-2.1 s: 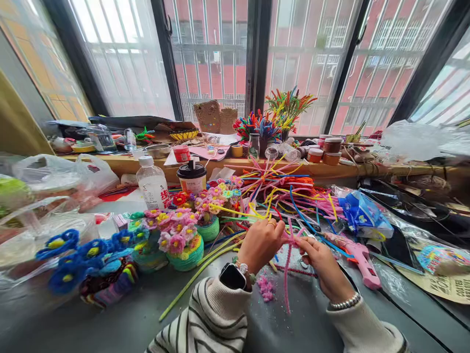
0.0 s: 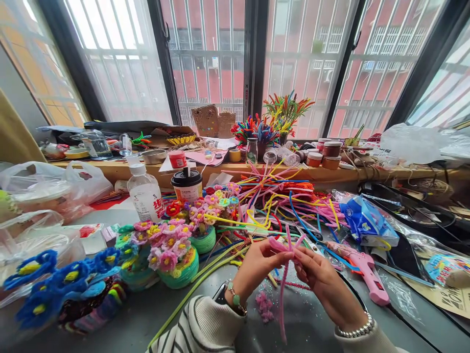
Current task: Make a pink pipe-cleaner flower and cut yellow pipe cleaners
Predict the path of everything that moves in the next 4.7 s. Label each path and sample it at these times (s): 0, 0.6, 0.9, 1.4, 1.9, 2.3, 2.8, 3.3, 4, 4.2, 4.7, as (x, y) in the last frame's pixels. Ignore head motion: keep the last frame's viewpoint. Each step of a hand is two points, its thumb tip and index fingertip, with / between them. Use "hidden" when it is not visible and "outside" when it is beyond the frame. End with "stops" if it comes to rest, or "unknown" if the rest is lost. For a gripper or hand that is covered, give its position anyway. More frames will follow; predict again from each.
left hand: (293, 254)/(293, 255) (287, 249)/(286, 254) (290, 251)/(291, 255) (289, 251)/(290, 253) (286, 248)/(284, 250) (284, 246)/(284, 249) (282, 244)/(280, 250) (283, 244)/(279, 250) (285, 243)/(284, 249) (288, 248)/(289, 251) (289, 254)/(290, 255)
right hand: (296, 252)/(292, 256) (293, 254)/(290, 262) (295, 252)/(289, 260) (295, 252)/(292, 265) (291, 254)/(293, 265) (292, 251)/(294, 262) (294, 251)/(295, 260) (291, 253)/(293, 261) (292, 253)/(291, 258) (294, 251)/(291, 257) (303, 247)/(302, 246)

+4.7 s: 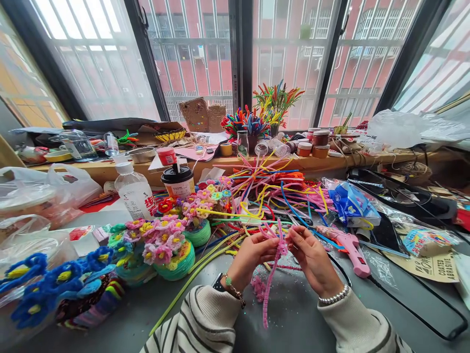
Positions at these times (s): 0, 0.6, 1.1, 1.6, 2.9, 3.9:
pink pipe-cleaner flower with long stem: (281, 245) (277, 243) (275, 243) (276, 241) (275, 240) (276, 236)
right hand: (291, 232)/(291, 232) (288, 244)/(278, 240) (286, 247)/(273, 240) (290, 242)/(280, 233) (285, 245)/(280, 242) (283, 242)/(280, 243)

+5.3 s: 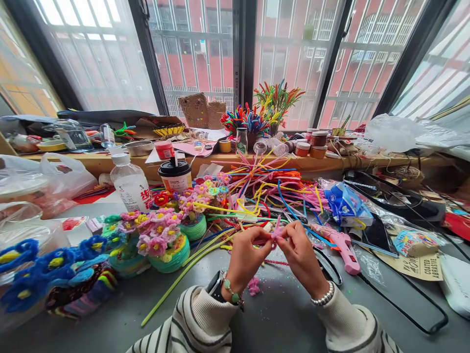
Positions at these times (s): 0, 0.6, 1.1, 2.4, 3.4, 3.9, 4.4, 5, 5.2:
left hand: (276, 241)/(276, 241) (275, 236)/(270, 242) (267, 229)/(265, 233) (269, 234)/(270, 234) (271, 235)/(270, 238) (275, 237)/(276, 240) (274, 235)/(273, 235) (280, 246)/(281, 246) (280, 243)/(278, 245)
right hand: (277, 235)/(277, 242) (279, 235)/(274, 237) (279, 240)/(274, 234) (279, 241)/(272, 235) (274, 241)/(273, 243) (277, 242)/(276, 244) (278, 235)/(271, 238) (282, 235)/(282, 244) (281, 235)/(286, 247)

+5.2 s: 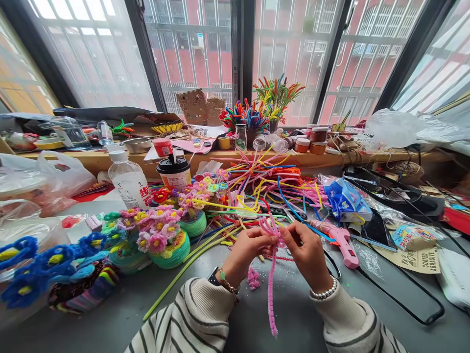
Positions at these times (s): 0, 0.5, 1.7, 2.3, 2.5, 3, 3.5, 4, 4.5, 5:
pink pipe-cleaner flower with long stem: (275, 238) (275, 238) (276, 236) (281, 227) (280, 221) (270, 225) (271, 231) (276, 251) (264, 226) (271, 232)
left hand: (279, 238)/(277, 240) (277, 233)/(275, 240) (277, 230)/(273, 247) (259, 216)/(277, 225) (262, 219)/(269, 221) (270, 223)/(273, 228) (279, 234)/(275, 235) (286, 263)/(275, 257) (266, 223)/(266, 227) (270, 230)/(274, 230)
right hand: (281, 231)/(285, 242) (280, 230)/(281, 243) (282, 232)/(282, 247) (288, 223)/(285, 223) (287, 224)/(286, 222) (277, 229)/(277, 221) (280, 228)/(276, 228) (279, 233)/(281, 246) (288, 225)/(281, 218) (290, 222)/(287, 219)

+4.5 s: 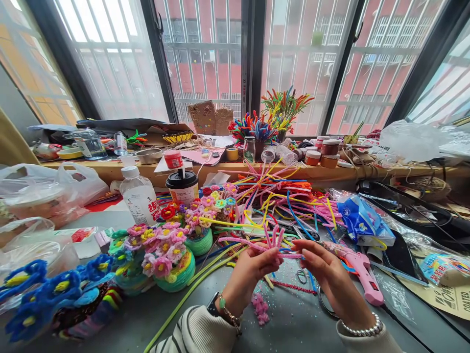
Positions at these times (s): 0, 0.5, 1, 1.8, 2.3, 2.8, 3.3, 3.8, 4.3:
pink pipe-cleaner flower with long stem: (275, 251) (283, 259) (282, 257) stops
left hand: (278, 248)/(278, 251) (283, 258)/(286, 256) (282, 257)/(282, 254) (277, 249)/(267, 244) (279, 250)/(263, 243) (276, 248)/(262, 240) (280, 253)/(264, 242) (280, 254)/(265, 246) (280, 255)/(267, 248)
right hand: (303, 252)/(294, 243) (304, 249)/(300, 243) (294, 257)/(292, 250) (292, 265)/(284, 254) (290, 267)/(281, 260) (289, 265)/(286, 254) (289, 268)/(282, 265) (291, 267)/(281, 259) (286, 266)/(284, 266)

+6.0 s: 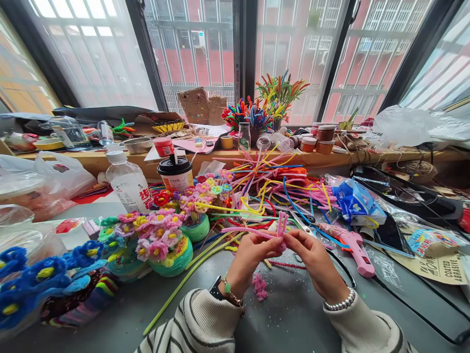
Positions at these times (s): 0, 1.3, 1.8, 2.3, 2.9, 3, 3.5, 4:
pink pipe-cleaner flower with long stem: (279, 235) (275, 235) (274, 236) (281, 237) (281, 235) (282, 234) (281, 235) (289, 241)
left hand: (283, 239)/(286, 238) (280, 236)/(280, 236) (279, 237)/(278, 236) (282, 242)/(288, 242) (285, 239)/(288, 238) (284, 239)/(286, 236) (281, 236)/(273, 225) (288, 242)/(282, 236)

